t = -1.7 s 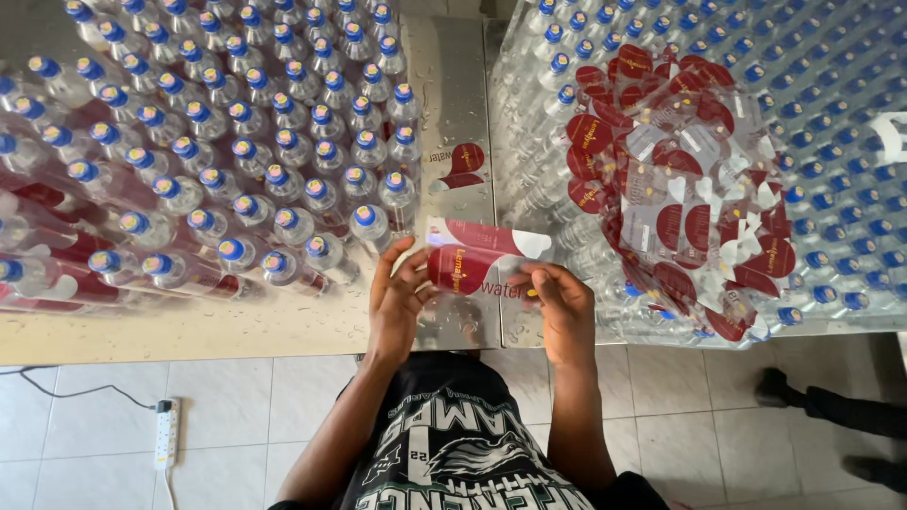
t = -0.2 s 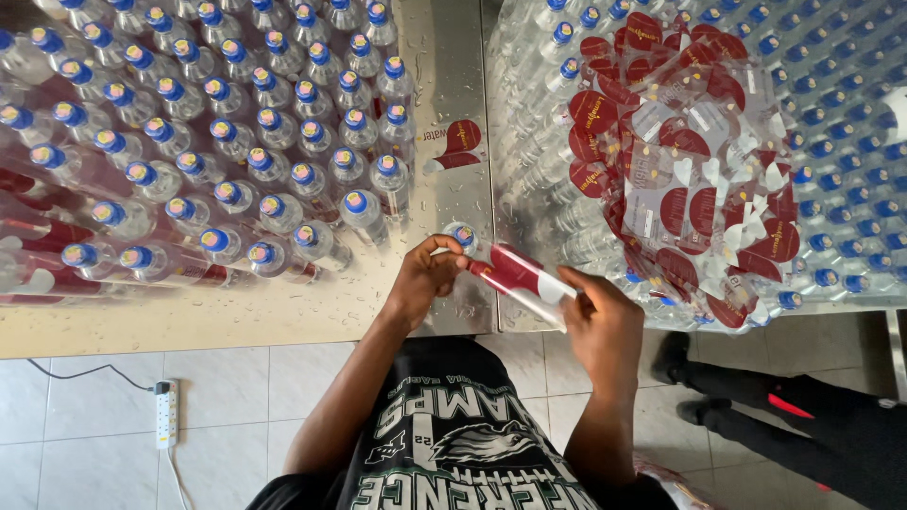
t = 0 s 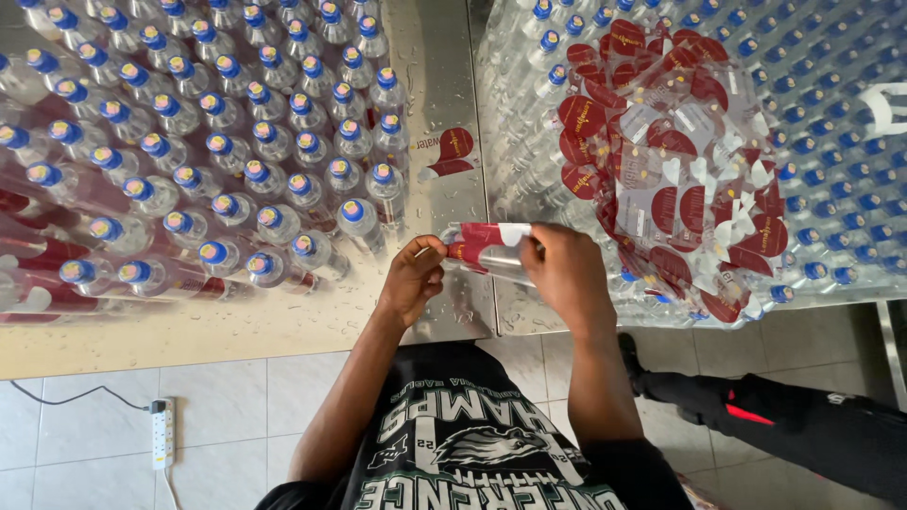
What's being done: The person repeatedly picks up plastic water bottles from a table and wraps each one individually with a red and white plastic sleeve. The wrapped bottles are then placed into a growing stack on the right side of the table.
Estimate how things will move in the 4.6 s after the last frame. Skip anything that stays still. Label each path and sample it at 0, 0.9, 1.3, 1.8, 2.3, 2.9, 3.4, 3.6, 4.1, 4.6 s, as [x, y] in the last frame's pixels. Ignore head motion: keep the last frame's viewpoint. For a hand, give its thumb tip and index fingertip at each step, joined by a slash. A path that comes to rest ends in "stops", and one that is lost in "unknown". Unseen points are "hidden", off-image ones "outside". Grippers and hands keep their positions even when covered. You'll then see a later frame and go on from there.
clear water bottle with blue cap: [455, 239] [455, 245] [453, 249] [452, 252] [431, 199] [371, 290] [269, 320] [257, 310] [251, 306] [251, 306]
red and white plastic sleeve: [490, 248] [454, 239] [450, 253] [449, 259] [428, 211] [375, 295] [288, 319] [274, 310] stops
red and white plastic sleeve: hidden hidden hidden hidden hidden hidden hidden hidden [684, 276] [624, 258]
left hand: [443, 253]/[438, 247] [465, 268]/[439, 219] [455, 273]/[438, 229] [450, 276]/[434, 238] [432, 265]/[410, 235] [378, 321]/[374, 322] [305, 319]/[255, 320] [294, 309]/[270, 323] [546, 327]/[551, 310] [619, 270]/[619, 277]
right hand: [529, 244]/[532, 249] [459, 294]/[472, 210] [448, 273]/[456, 247] [446, 279]/[454, 257] [424, 225]/[438, 196] [376, 314]/[379, 270] [345, 322]/[336, 293] [488, 283]/[497, 272] [646, 282]/[666, 269] [621, 305]/[624, 290]

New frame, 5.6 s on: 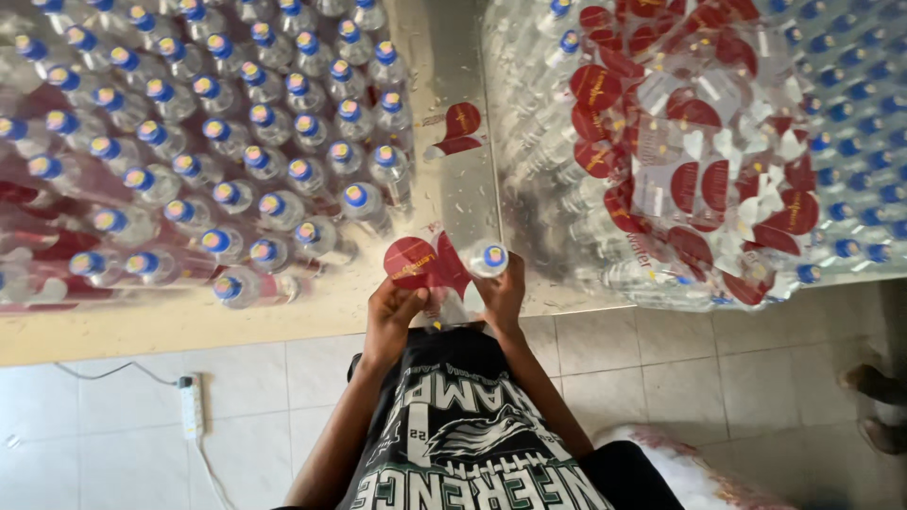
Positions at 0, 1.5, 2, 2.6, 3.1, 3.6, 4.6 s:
clear water bottle with blue cap: [490, 264] [447, 253] [447, 253] [447, 253] [450, 251] [446, 255] [184, 336]
red and white plastic sleeve: [431, 272] [471, 300] [501, 292] [437, 243] [450, 245] [442, 263] [204, 334]
left hand: [428, 291]/[426, 275] [418, 284]/[407, 277] [450, 274]/[440, 267] [453, 286]/[400, 219] [458, 276]/[434, 220] [450, 276]/[430, 235] [241, 323]/[210, 331]
right hand: [467, 267]/[496, 253] [521, 313]/[520, 308] [554, 306]/[557, 298] [440, 233]/[447, 221] [440, 300]/[453, 230] [438, 285]/[449, 257] [477, 299]/[480, 275]

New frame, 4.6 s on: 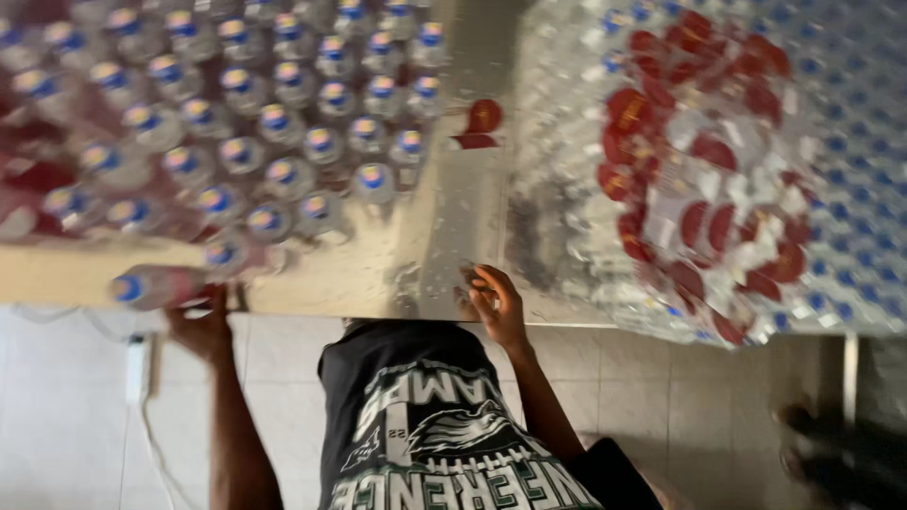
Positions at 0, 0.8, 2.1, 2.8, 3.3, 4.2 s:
clear water bottle with blue cap: [159, 288] [152, 259] stops
red and white plastic sleeve: [181, 288] [176, 259] stops
clear water bottle with blue cap: hidden [617, 306] [457, 246] stops
red and white plastic sleeve: hidden [634, 264] [640, 263] [495, 283] [472, 291] [508, 301]
left hand: [221, 281]/[187, 285] [366, 302]/[356, 296] [450, 279]/[419, 254] [446, 269]/[431, 262] [422, 271]/[411, 274] [458, 272]/[460, 267]
right hand: [472, 291]/[477, 267] [611, 282]/[644, 314] [645, 304]/[645, 299] [566, 327]/[540, 300] [533, 317]/[525, 313] [554, 319]/[553, 298]

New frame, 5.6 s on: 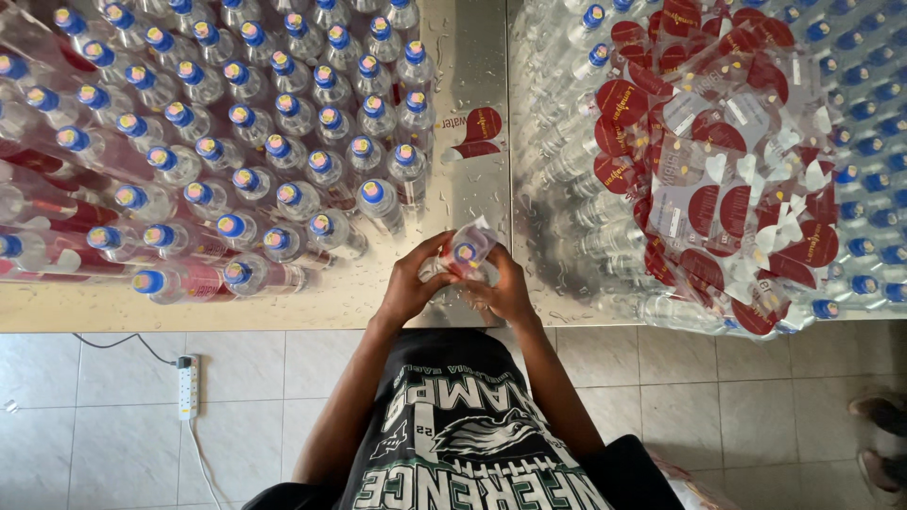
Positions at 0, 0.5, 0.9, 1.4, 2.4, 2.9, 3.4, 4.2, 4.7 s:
clear water bottle with blue cap: [465, 255] [463, 259] [455, 263] [320, 316] [223, 301] stops
red and white plastic sleeve: [468, 249] [458, 267] [451, 272] [327, 323] [246, 303] stops
clear water bottle with blue cap: hidden hidden hidden hidden hidden [591, 294] [457, 258] stops
red and white plastic sleeve: hidden hidden hidden hidden hidden hidden hidden [669, 240] [582, 234]
left hand: [461, 279]/[452, 232] [452, 281]/[444, 243] [457, 295]/[437, 240] [351, 318]/[308, 314] [300, 330]/[274, 325] [445, 309]/[441, 278] [470, 279]/[441, 238] [444, 294]/[412, 260] [554, 296]/[547, 254]
right hand: [457, 286]/[475, 246] [446, 286]/[466, 258] [439, 287]/[455, 259] [402, 312]/[401, 269] [624, 264]/[671, 287] [567, 296]/[613, 304] [514, 274]/[531, 250] [683, 216]/[690, 210] [604, 277]/[591, 260]

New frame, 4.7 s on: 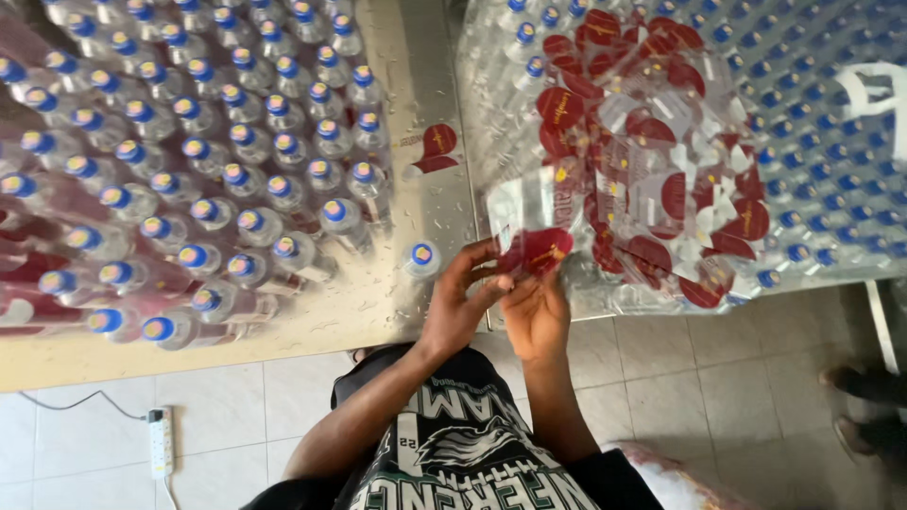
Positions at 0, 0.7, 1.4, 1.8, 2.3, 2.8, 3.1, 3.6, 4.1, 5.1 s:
clear water bottle with blue cap: [421, 261] [421, 261] [421, 261] [421, 261] [421, 261] [421, 261] [421, 261] [421, 263] [424, 263] [380, 293]
red and white plastic sleeve: [531, 222] [470, 266] [458, 268] [467, 299] [437, 252] [412, 263] [416, 258] [426, 252] [420, 270] [377, 304]
left hand: [511, 282]/[501, 245] [430, 267]/[411, 254] [401, 268]/[397, 267] [421, 292]/[421, 288] [402, 263]/[407, 266] [400, 270]/[388, 258] [416, 287]/[406, 245] [424, 284]/[402, 244] [419, 288]/[401, 257] [386, 314]/[362, 279]
right hand: [557, 261]/[543, 246] [516, 261]/[514, 252] [515, 277]/[512, 276] [503, 306]/[507, 289] [457, 235]/[459, 230] [431, 292]/[407, 222] [440, 270]/[404, 222] [408, 296]/[418, 232] [417, 293]/[426, 260] [380, 321]/[381, 280]

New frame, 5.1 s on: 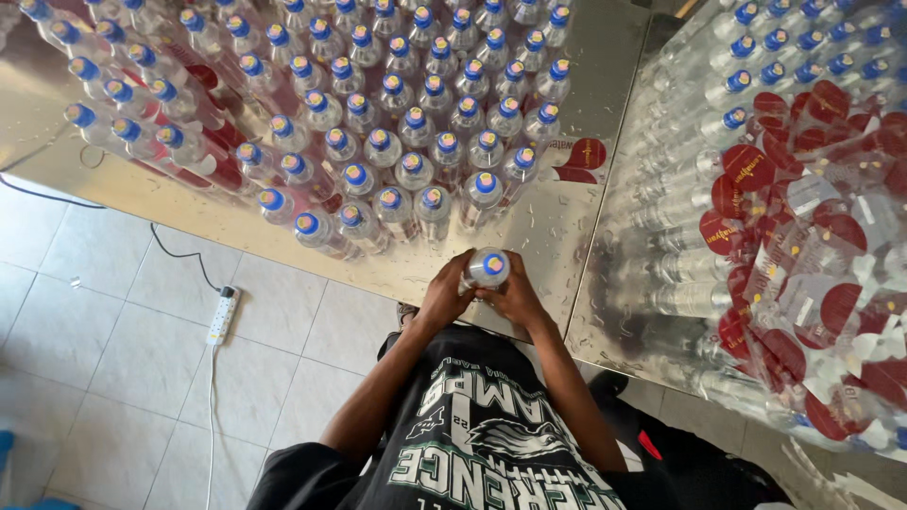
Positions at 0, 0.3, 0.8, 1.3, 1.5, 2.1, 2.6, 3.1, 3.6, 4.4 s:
clear water bottle with blue cap: [486, 269] [401, 268] [369, 270] stops
red and white plastic sleeve: [479, 278] [403, 276] [383, 273] stops
clear water bottle with blue cap: hidden hidden hidden [687, 302] [668, 303] [564, 243] [574, 244] [586, 246] stops
red and white plastic sleeve: hidden hidden hidden hidden hidden [795, 252] [824, 226] [610, 264] [630, 269] [623, 273]
left hand: [479, 290]/[474, 249] [418, 283]/[389, 263] [396, 278]/[384, 278] [391, 276]/[356, 273] [409, 295]/[388, 291] [781, 277]/[801, 281] [782, 188]/[790, 186] [602, 225]/[613, 217] [568, 208]/[571, 177] [600, 244]/[581, 230]
right hand: [473, 294]/[489, 258] [450, 295]/[458, 252] [623, 329]/[640, 317] [686, 293]/[717, 311] [652, 301]/[687, 311] [598, 281]/[625, 271] [662, 322]/[648, 300] [634, 277]/[671, 239] [639, 310]/[632, 308] [672, 310]/[662, 300]

